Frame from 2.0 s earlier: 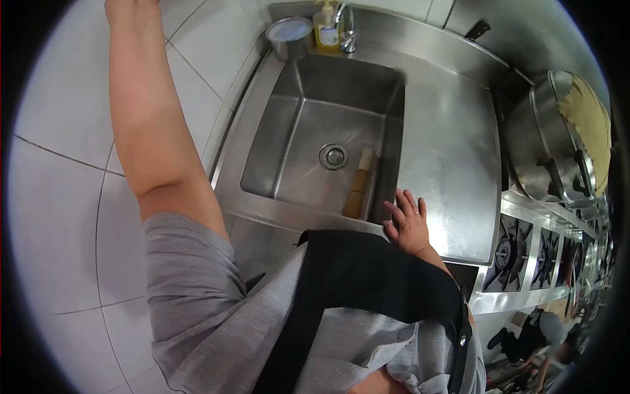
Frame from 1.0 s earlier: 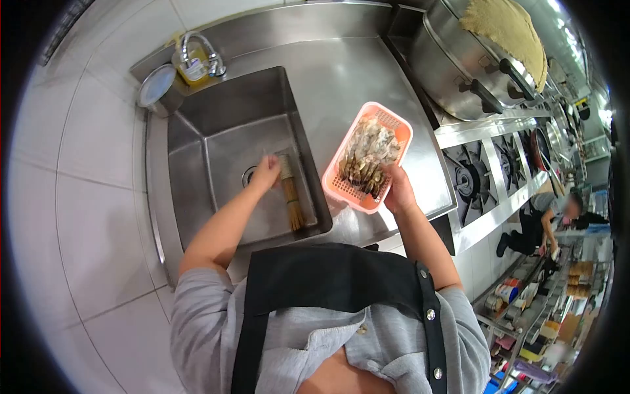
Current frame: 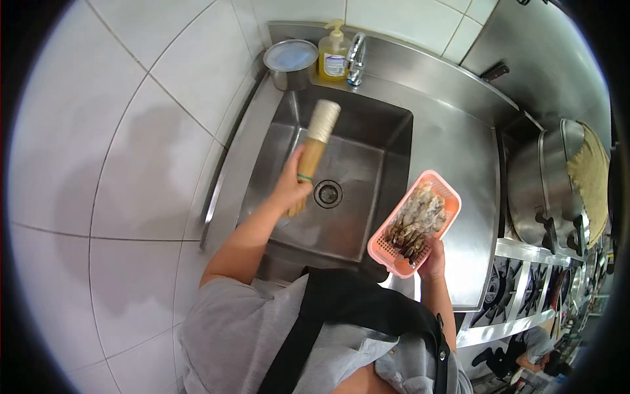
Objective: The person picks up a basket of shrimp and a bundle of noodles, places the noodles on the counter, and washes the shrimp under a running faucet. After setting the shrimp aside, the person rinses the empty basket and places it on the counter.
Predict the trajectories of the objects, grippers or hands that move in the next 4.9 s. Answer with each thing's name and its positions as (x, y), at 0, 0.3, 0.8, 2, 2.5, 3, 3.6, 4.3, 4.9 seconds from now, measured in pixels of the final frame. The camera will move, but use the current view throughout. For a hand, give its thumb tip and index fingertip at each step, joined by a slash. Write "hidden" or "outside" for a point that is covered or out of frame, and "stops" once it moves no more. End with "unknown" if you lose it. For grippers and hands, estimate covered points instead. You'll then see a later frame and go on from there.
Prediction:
pink plastic basket of shrimp: (415, 224) (415, 223) (414, 224) (337, 149) (327, 135) (332, 142) (343, 148) (328, 127) (330, 124)
bamboo brush with white handle: (312, 156) (249, 123) (260, 132) (253, 126) stops
left hand: (307, 182)/(300, 146) (266, 135)/(240, 108) (228, 138)/(241, 135) (320, 142)/(324, 137) (315, 128)/(315, 123) (318, 146)/(323, 127) (326, 148)/(330, 128) (329, 134)/(319, 117) (330, 131)/(321, 112)
right hand: (430, 239)/(422, 222) (431, 239)/(423, 220) (430, 240)/(423, 219) (351, 153)/(343, 141) (337, 79)/(343, 69) (338, 124)/(340, 117) (341, 153)/(346, 136) (331, 121)/(330, 116) (335, 123)/(332, 120)

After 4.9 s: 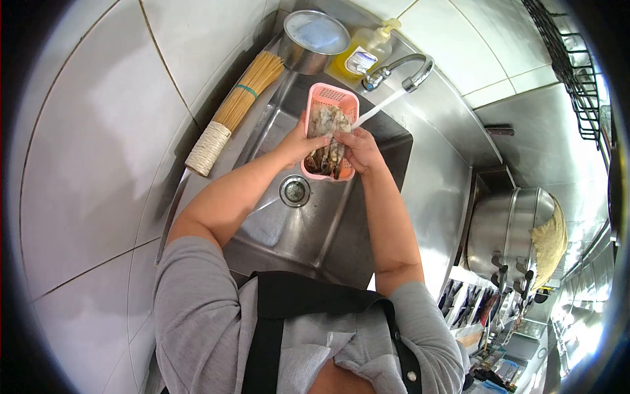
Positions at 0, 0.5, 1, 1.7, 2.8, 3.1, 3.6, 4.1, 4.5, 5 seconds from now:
pink plastic basket of shrimp: (330, 132) (334, 134) (330, 137) (335, 144) (337, 144) (339, 144) (337, 153) (336, 157) (334, 154) (340, 156)
left hand: (329, 142)/(321, 112) (323, 139)/(312, 111) (325, 135)/(317, 113) (322, 148)/(324, 126) (318, 128)/(329, 131) (320, 129)/(332, 131) (324, 136)/(331, 138) (327, 138)/(333, 142) (323, 136)/(331, 141) (326, 134)/(335, 143)
right hand: (339, 134)/(334, 128) (331, 130)/(340, 120) (331, 140)/(332, 130) (343, 128)/(363, 114) (346, 134)/(337, 133) (362, 132)/(346, 131) (353, 141)/(361, 139) (355, 146)/(366, 137) (353, 149)/(359, 140) (344, 145)/(343, 141)

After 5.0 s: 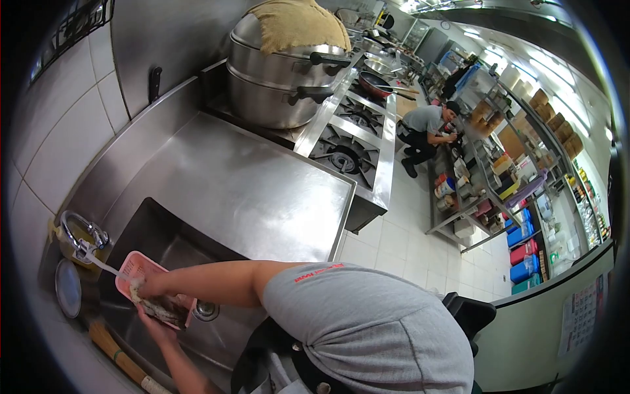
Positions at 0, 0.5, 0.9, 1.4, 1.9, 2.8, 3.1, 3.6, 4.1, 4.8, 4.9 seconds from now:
right hand: (141, 295)/(142, 287) (143, 300)/(138, 282) (144, 295)/(137, 268) (145, 287)/(140, 282) (138, 291)/(131, 279) (139, 295)/(134, 286) (139, 295)/(131, 286) (146, 298)/(138, 290) (190, 292)/(177, 281) (210, 213)/(206, 209) (212, 246)/(205, 240)

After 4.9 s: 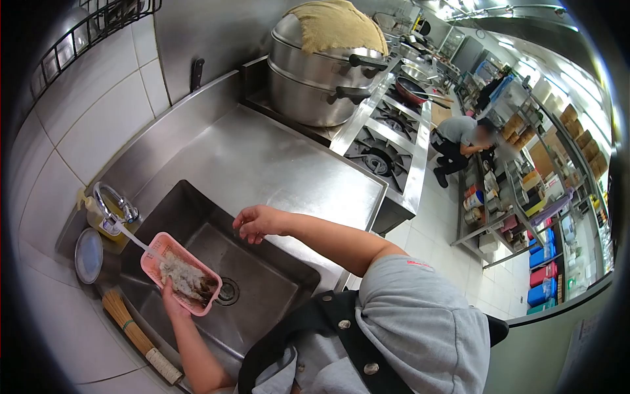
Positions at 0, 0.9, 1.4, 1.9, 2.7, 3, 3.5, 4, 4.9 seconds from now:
left hand: (168, 278)/(169, 270) (169, 278)/(173, 268) (165, 278)/(172, 268) (163, 277)/(173, 269) (164, 277)/(173, 268) (163, 277)/(172, 268) (154, 279)/(163, 269) (161, 276)/(163, 271) (162, 280)/(165, 274)
right hand: (243, 229)/(236, 223) (403, 138)/(407, 137) (399, 139)/(405, 134) (397, 135)/(399, 145) (400, 138)/(404, 146) (303, 162)/(302, 159) (182, 296)/(168, 282) (175, 283)/(168, 252) (168, 271)/(157, 248)

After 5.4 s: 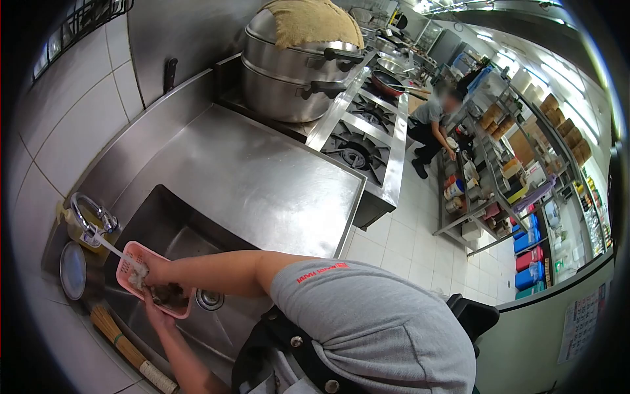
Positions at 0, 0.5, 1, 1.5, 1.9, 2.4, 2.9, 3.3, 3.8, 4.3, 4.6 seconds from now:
left hand: (143, 289)/(148, 280) (150, 288)/(144, 281) (144, 289)/(145, 280) (145, 288)/(143, 283) (149, 285)/(145, 277) (151, 286)/(144, 281) stops
right hand: (145, 285)/(138, 262) (139, 268)/(136, 263) (137, 267)/(135, 256) (143, 266)/(141, 264) (155, 282)/(145, 263) (164, 296)/(147, 268) (154, 283)/(150, 270) (151, 282)/(147, 273) (163, 295)/(150, 276) (160, 298)/(146, 270) (156, 295)/(142, 266)

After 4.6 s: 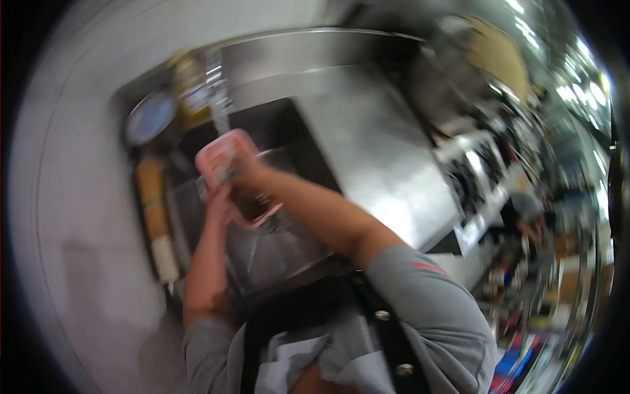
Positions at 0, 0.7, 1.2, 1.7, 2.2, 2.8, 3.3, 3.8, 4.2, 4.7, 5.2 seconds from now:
pink plastic basket of shrimp: (238, 179) (235, 180) (233, 179) (237, 181) (239, 182) (218, 173) (227, 179) (230, 183) (235, 182) stops
left hand: (228, 185)/(224, 174) (223, 182)/(217, 172) (223, 177)/(215, 171) (220, 175)/(224, 172) (224, 179)/(220, 173) (213, 181)/(203, 168) (217, 180)/(211, 173) (213, 175)/(214, 171) (226, 182)/(216, 170) stops
right hand: (228, 190)/(230, 156) (234, 187)/(228, 162) (235, 183)/(219, 159) (246, 171)/(240, 153) (254, 188)/(246, 172) (226, 161)/(222, 143) (226, 191)/(218, 156) (228, 183)/(226, 165) (236, 174)/(238, 170) (239, 194)/(237, 172) (245, 184)/(243, 172)

